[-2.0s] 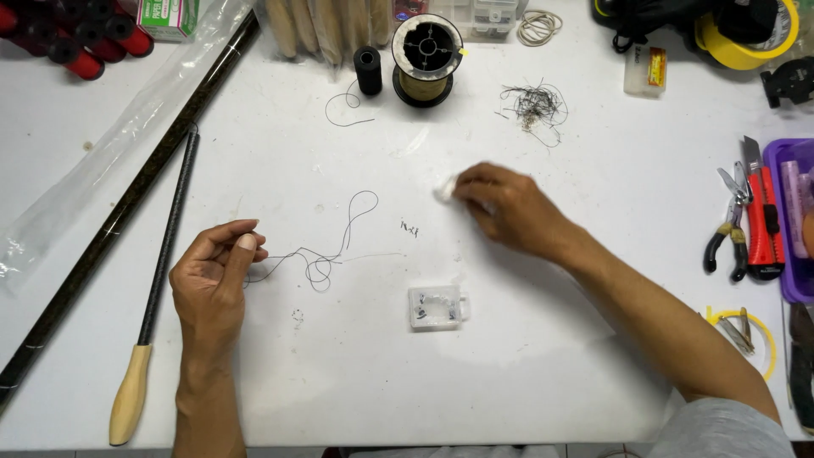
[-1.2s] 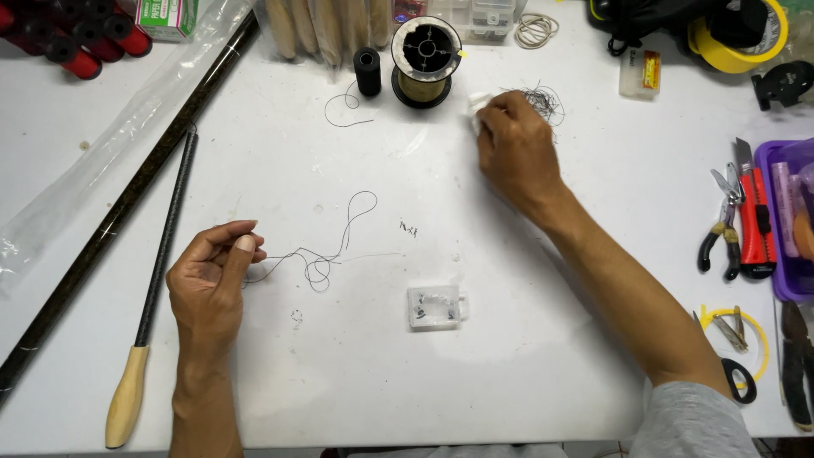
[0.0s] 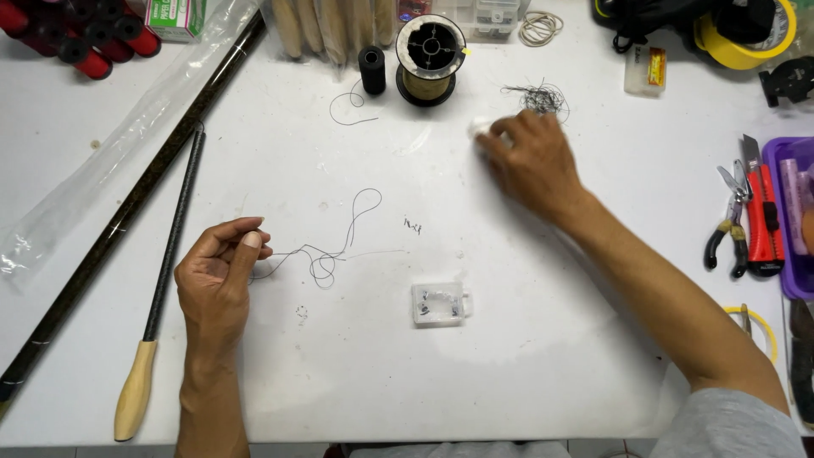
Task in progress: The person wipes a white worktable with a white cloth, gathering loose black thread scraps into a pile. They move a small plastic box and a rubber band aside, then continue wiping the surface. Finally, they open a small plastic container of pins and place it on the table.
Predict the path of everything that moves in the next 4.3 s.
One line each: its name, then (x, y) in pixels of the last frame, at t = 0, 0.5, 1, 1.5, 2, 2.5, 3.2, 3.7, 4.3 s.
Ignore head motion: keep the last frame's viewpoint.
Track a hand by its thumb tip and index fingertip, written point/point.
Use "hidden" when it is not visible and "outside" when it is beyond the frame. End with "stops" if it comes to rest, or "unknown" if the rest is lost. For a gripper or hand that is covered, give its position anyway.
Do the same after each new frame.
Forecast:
crumpled white cloth: (481, 129) (514, 136) (522, 196) (562, 242) (571, 162) (562, 127) (570, 119) (585, 106) (583, 113)
right hand: (493, 147)/(481, 137) (529, 154)/(517, 150) (546, 203)/(532, 201) (585, 245)/(570, 238) (586, 172)/(574, 169) (583, 134)/(572, 138) (586, 124)/(580, 122) (594, 110)/(588, 98) (587, 114)/(589, 108)

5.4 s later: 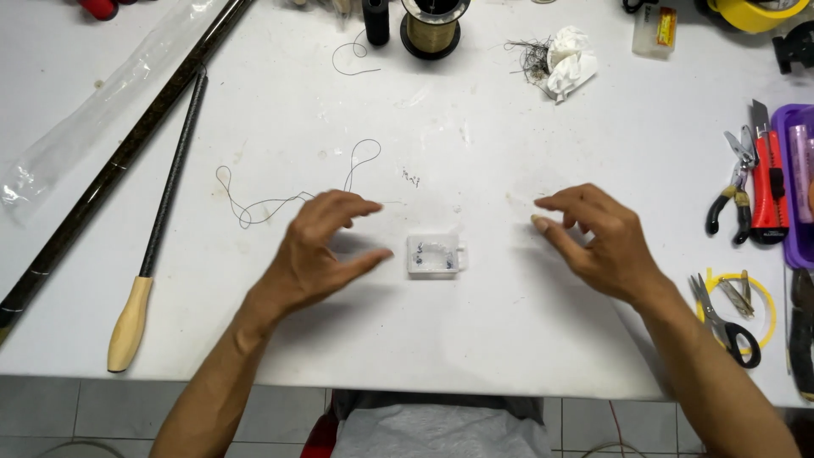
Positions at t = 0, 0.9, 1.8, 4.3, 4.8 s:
small clear plastic box with tab: (434, 256) (445, 244) (484, 119) stops
left hand: (384, 253)/(378, 206) (434, 261)/(447, 196) (473, 143)/(492, 70) (476, 438)/(492, 449) (452, 435)/(474, 404)
right hand: (540, 218)/(539, 202) (544, 234)/(540, 231) (550, 244)/(550, 239) unknown

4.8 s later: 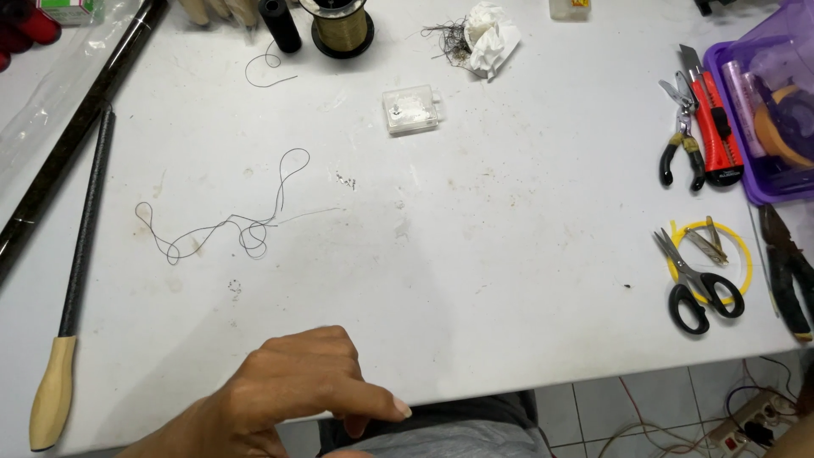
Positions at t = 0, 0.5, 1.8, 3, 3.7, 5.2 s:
pin box with handwritten label: hidden (728, 192) (566, 36) (565, 48) (567, 55) (569, 62)
translucent box with brass-colored parts: hidden (752, 238) (603, 50) hidden (585, 21) outside
left hand: (356, 454)/(399, 411) (355, 331)/(367, 314) (352, 310)/(361, 294) (348, 307)/(358, 291) stops

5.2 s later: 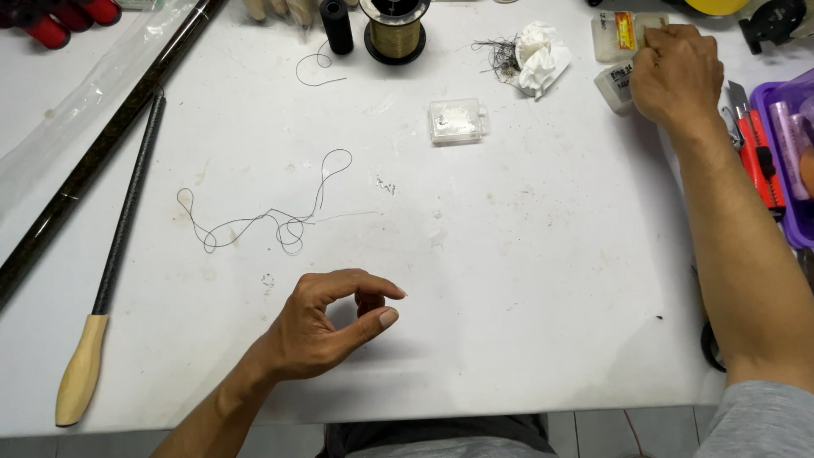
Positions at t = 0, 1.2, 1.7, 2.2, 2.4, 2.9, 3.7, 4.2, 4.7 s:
pin box with handwritten label: (618, 87) (496, 247) (480, 266) (469, 270) (468, 269) (471, 269) (478, 277) (474, 271) (469, 245)
translucent box with brass-colored parts: (651, 24) (654, 44) stops
left hand: (391, 313)/(402, 300) (441, 295)/(446, 253) (466, 296)/(484, 228) (453, 294)/(469, 239) (452, 292)/(468, 238) (455, 292)/(467, 238) (459, 307)/(469, 221) (463, 299)/(468, 233) (451, 275)/(455, 221)
right hand: (653, 51)/(643, 36) (484, 256)/(507, 218) (484, 286)/(472, 240) (478, 295)/(463, 262) (477, 292)/(462, 262) (477, 292)/(459, 262) (489, 227)/(497, 215) (485, 252)/(477, 234) (490, 248)/(483, 220)

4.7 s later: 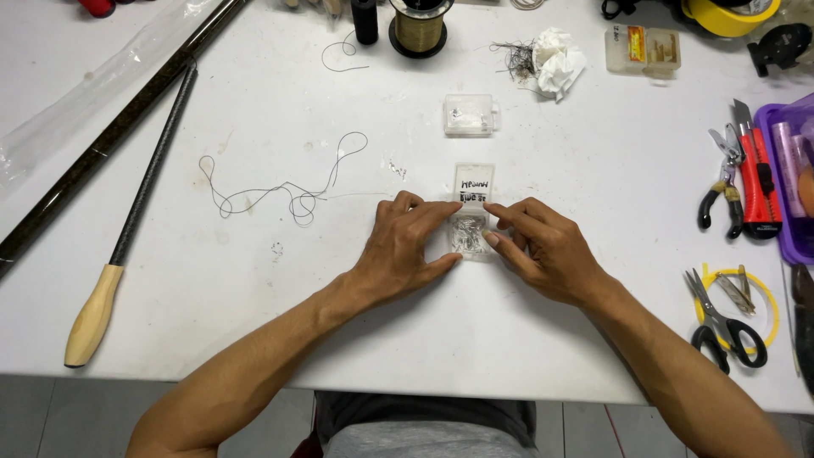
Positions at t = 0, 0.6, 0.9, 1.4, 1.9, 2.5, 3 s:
left hand: (452, 258)/(461, 206) (454, 257)/(462, 212) (459, 258)/(460, 210) (385, 158)/(384, 151) (387, 158)/(386, 157) (281, 125)/(238, 115) (388, 156)/(387, 152)

